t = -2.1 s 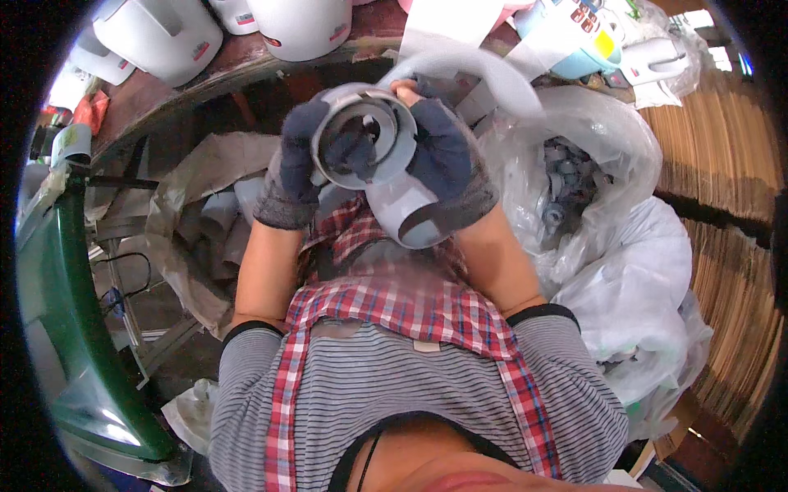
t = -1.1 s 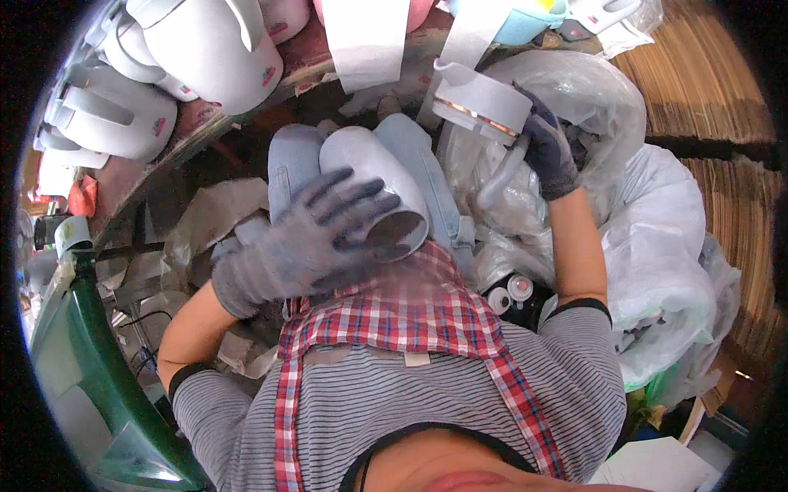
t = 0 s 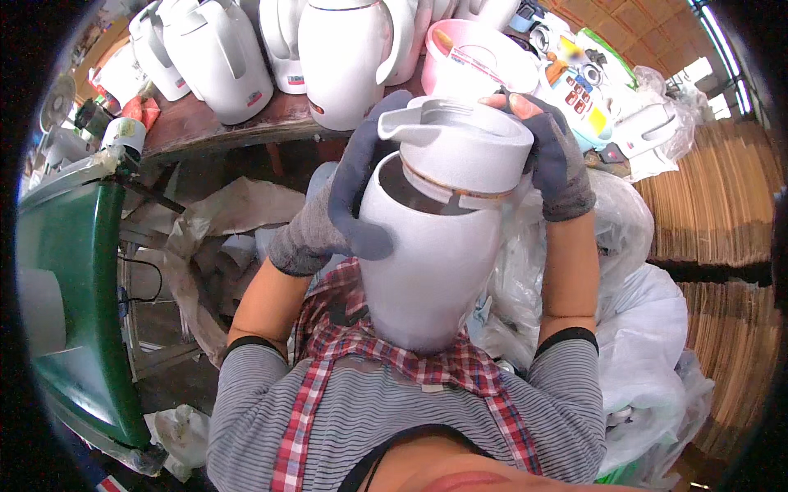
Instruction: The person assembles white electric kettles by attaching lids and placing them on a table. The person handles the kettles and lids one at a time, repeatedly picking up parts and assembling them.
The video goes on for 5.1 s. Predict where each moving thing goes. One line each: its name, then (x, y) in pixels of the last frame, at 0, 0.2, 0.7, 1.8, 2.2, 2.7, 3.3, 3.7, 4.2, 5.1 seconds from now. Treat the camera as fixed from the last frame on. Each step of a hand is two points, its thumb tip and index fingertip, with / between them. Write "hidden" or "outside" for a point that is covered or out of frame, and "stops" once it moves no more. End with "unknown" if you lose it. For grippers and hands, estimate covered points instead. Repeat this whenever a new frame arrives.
white kettle top with handle and spout: (463, 148) (453, 166) (447, 190) (427, 175) (419, 183) (384, 167) (387, 168) (403, 165) (411, 170) (402, 174)
white kettle body shell: (425, 258) (421, 265) (413, 269) (411, 264) (406, 266) (386, 255) (384, 260) (391, 258) stops
white kettle body shell: (39, 310) (39, 310) (39, 310) (39, 310) (39, 310) (39, 310) (39, 310) (41, 321) hidden (154, 111)
left hand: (386, 258)/(388, 120) (407, 281)/(391, 113) (427, 281)/(394, 131) (385, 164)/(416, 147) (402, 172)/(409, 156) (363, 142)/(380, 149) unknown
right hand: (517, 98)/(481, 109) (504, 97)/(470, 110) (486, 140)/(462, 145) (463, 173)/(441, 169) (450, 182)/(439, 170) (457, 128)/(438, 117) (428, 148)/(398, 153) (441, 148)/(415, 155) (450, 154)/(430, 167) (437, 158)/(417, 161)

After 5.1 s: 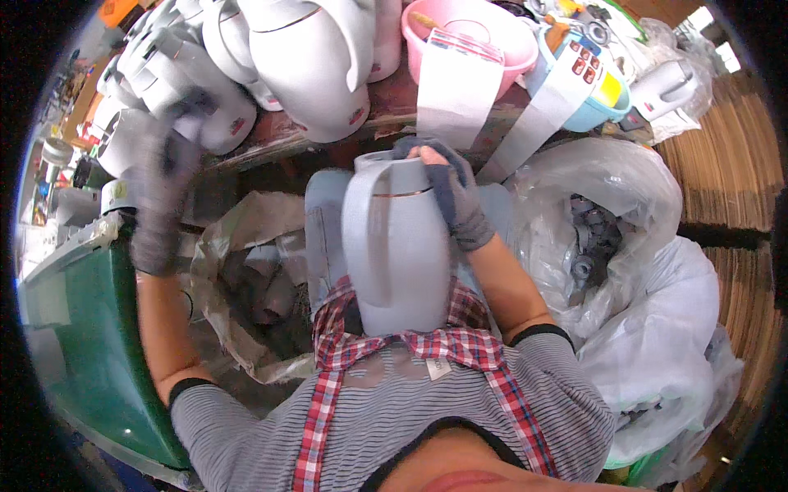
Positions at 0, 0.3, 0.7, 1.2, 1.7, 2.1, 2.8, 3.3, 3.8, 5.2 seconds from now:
white kettle top with handle and spout: (394, 175) (384, 173) (354, 166) (308, 173) (268, 208) (236, 238) (232, 235) (249, 207) (257, 197) (272, 194)
white kettle body shell: (398, 258) (397, 252) (384, 249) (361, 246) (343, 253) (328, 265) (318, 266) (327, 255) (329, 251) (337, 251)
red and white barcode sticker: hidden hidden hidden hidden hidden (392, 236) (369, 262) (377, 272) (383, 260) hidden
brown oval sticker: hidden hidden hidden hidden hidden hidden hidden hidden (569, 66) (387, 265)
strip of barcode labels: (458, 89) (458, 89) (450, 84) (448, 93) (448, 106) (453, 97) stops
left hand: (190, 126)/(190, 98) (349, 214)/(368, 159) (342, 187)/(336, 166) (305, 175)/(302, 170) (262, 201)/(258, 192) (232, 229)/(232, 220) (229, 227)/(229, 220) (241, 218)/(241, 203) (248, 196)/(253, 197) (270, 182)/(271, 176)
right hand: (425, 154)/(408, 158) (441, 121)/(440, 97) (494, 92)/(483, 64) (459, 91)/(455, 40) (451, 66)/(447, 47) (404, 219)/(398, 219) (374, 259)/(374, 252) (491, 165)/(502, 134) (573, 65)/(579, 50) (395, 259)/(395, 257)

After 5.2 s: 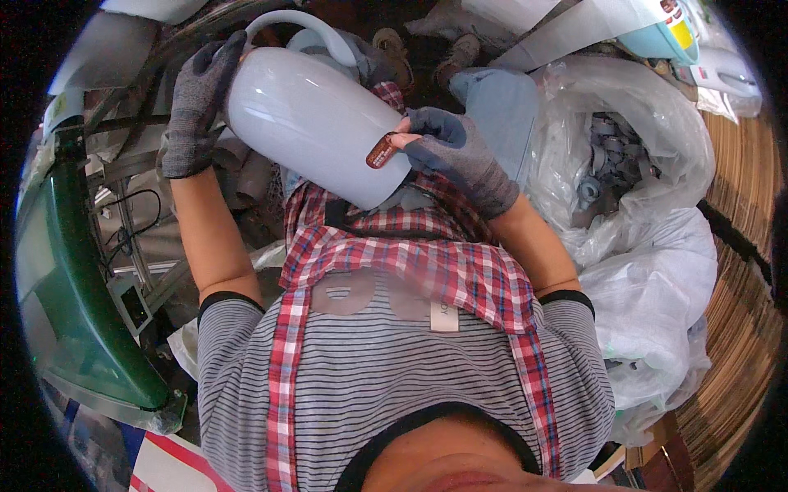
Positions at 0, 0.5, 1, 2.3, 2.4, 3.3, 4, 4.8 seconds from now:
white kettle top with handle and spout: (236, 61) (239, 60) outside outside outside (287, 46) (264, 64) (269, 81)
white kettle body shell: (318, 127) (322, 127) (333, 102) (341, 54) (351, 46) (377, 95) (370, 98) (375, 121)
red and white barcode sticker: hidden hidden (400, 150) (400, 47) (410, 34) (436, 44) (428, 52) (435, 83)
brown oval sticker: (383, 150) (380, 156) (341, 190) (342, 112) (354, 100) (397, 123) (408, 126) (419, 147)
black round kettle base: hidden hidden hidden (472, 292) (486, 282) (510, 116) (494, 117) (491, 153)
left hand: (233, 47)/(237, 41) (235, 44)/(239, 39) (252, 14)/outside outside outside (275, 61)/(304, 56) (249, 76)/(278, 68) (261, 91)/(277, 80)
right hand: (395, 142)/(394, 140) (389, 149)/(407, 107) (433, 123)/(424, 112) (481, 294)/(491, 283) (499, 286)/(509, 277) (489, 193)/(508, 117) (463, 173)/(496, 133) (509, 167)/(514, 140)

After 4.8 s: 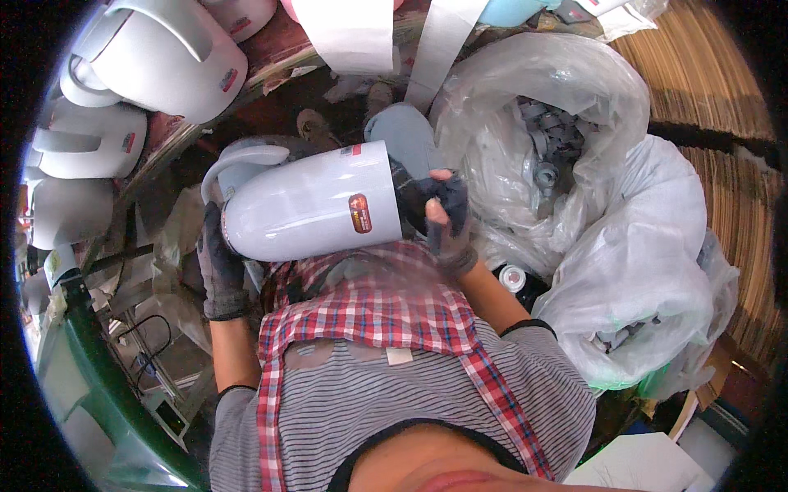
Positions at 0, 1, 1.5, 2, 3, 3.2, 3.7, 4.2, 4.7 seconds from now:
white kettle top with handle and spout: (217, 203) (224, 191) (242, 168) (107, 168) (170, 158) (171, 188) (167, 158) (178, 146) (195, 153)
white kettle body shell: (314, 205) (327, 201) (264, 221) (201, 181) (199, 199) (194, 212) (184, 195) (189, 196) (199, 199)
red and white barcode sticker: (351, 151) (363, 146) (244, 249) (266, 179) hidden hidden hidden hidden hidden
black round kettle base: (409, 197) (422, 183) (361, 248) hidden hidden hidden hidden hidden hidden
white round kettle lid: (495, 281) (495, 281) (495, 281) (482, 276) (192, 90) (145, 188) (120, 180) (113, 193) (161, 165)
left hand: (212, 214)/(223, 199) (213, 203)/(235, 192) (253, 217)/(252, 195) (109, 169)/(99, 153) (219, 179)/(144, 142) (229, 179)/(106, 139) (244, 141)/(131, 101) (257, 136)/(150, 92) (270, 146)/(154, 99)
right hand: (428, 203)/(428, 175) (419, 224)/(412, 144) (368, 312)/(350, 221) (469, 284)/(476, 261) (254, 15)/(246, 9) (161, 121)/(159, 95) (214, 177)/(149, 122) (202, 166)/(139, 106) (230, 146)/(202, 50)

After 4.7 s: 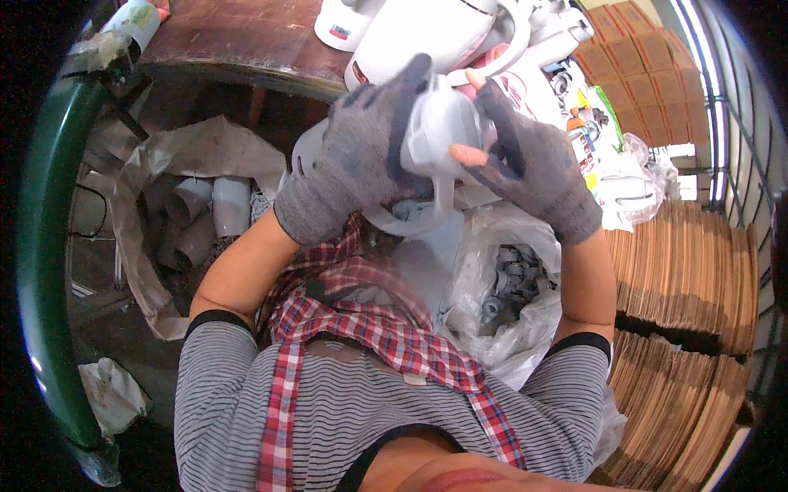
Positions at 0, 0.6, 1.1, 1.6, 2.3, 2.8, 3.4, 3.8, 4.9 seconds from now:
white kettle top with handle and spout: (421, 133) (436, 133) (430, 150) (416, 146) (425, 86) outside outside stops
white kettle body shell: (335, 148) (346, 142) (345, 152) (357, 142) (372, 130) (437, 12) (500, 36) stops
white kettle body shell: hidden hidden hidden hidden hidden hidden (398, 258) (378, 250) (406, 228)
red and white barcode sticker: hidden hidden hidden hidden hidden (406, 65) (427, 36) stops
brown oval sticker: hidden hidden hidden hidden (319, 164) (366, 41) (390, 25) stops
white round kettle lid: (446, 125) (470, 130) (449, 150) (437, 141) (440, 69) outside hidden hidden hidden
left hand: (422, 172)/(425, 61) (435, 190)/(434, 84) (428, 201)/(456, 82) (409, 185)/(428, 67) unknown
right hand: (453, 160)/(475, 84) (477, 187)/(475, 86) (467, 199)/(427, 166) (461, 189)/(472, 111) (430, 124)/(468, 93) outside (460, 155)/(487, 132) (487, 300)/(490, 295) (495, 334)/(492, 333)

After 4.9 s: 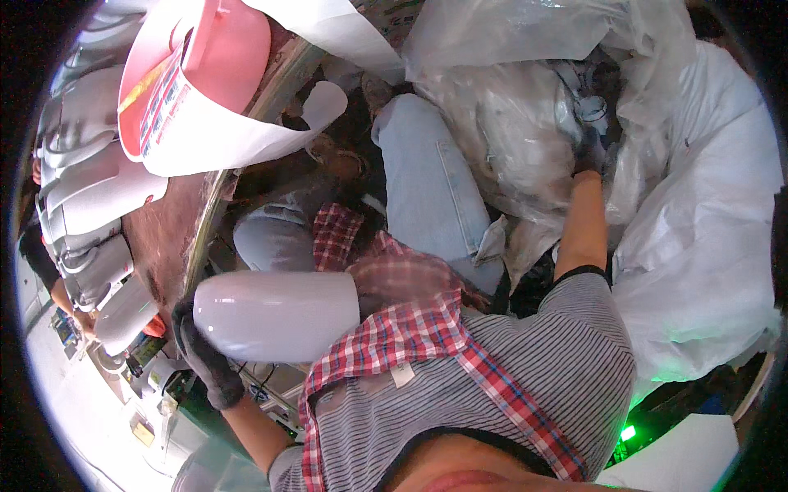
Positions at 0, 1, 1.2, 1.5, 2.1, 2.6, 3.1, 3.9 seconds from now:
white kettle body shell: (277, 316) (302, 300) (303, 308) (297, 306) (265, 320) (296, 312) (290, 330) (321, 289)
white kettle top with handle and spout: hidden hidden hidden (578, 95) (547, 85) (222, 256) (260, 230) (260, 233)
left hand: (185, 324)/(184, 303) (211, 308)/(215, 273) (208, 307)/(215, 274) (199, 301)/(211, 266) (240, 377)/(193, 266) (272, 340)/(214, 240) (245, 356)/(211, 234) (234, 252)/(249, 227)
right hand: (597, 122)/(596, 120) (553, 79)/(565, 60) (581, 91)/(604, 85) (573, 110)/(585, 104) (567, 106)/(573, 87) (165, 229)/(174, 212) (205, 208)/(223, 216) (253, 213)/(251, 208)

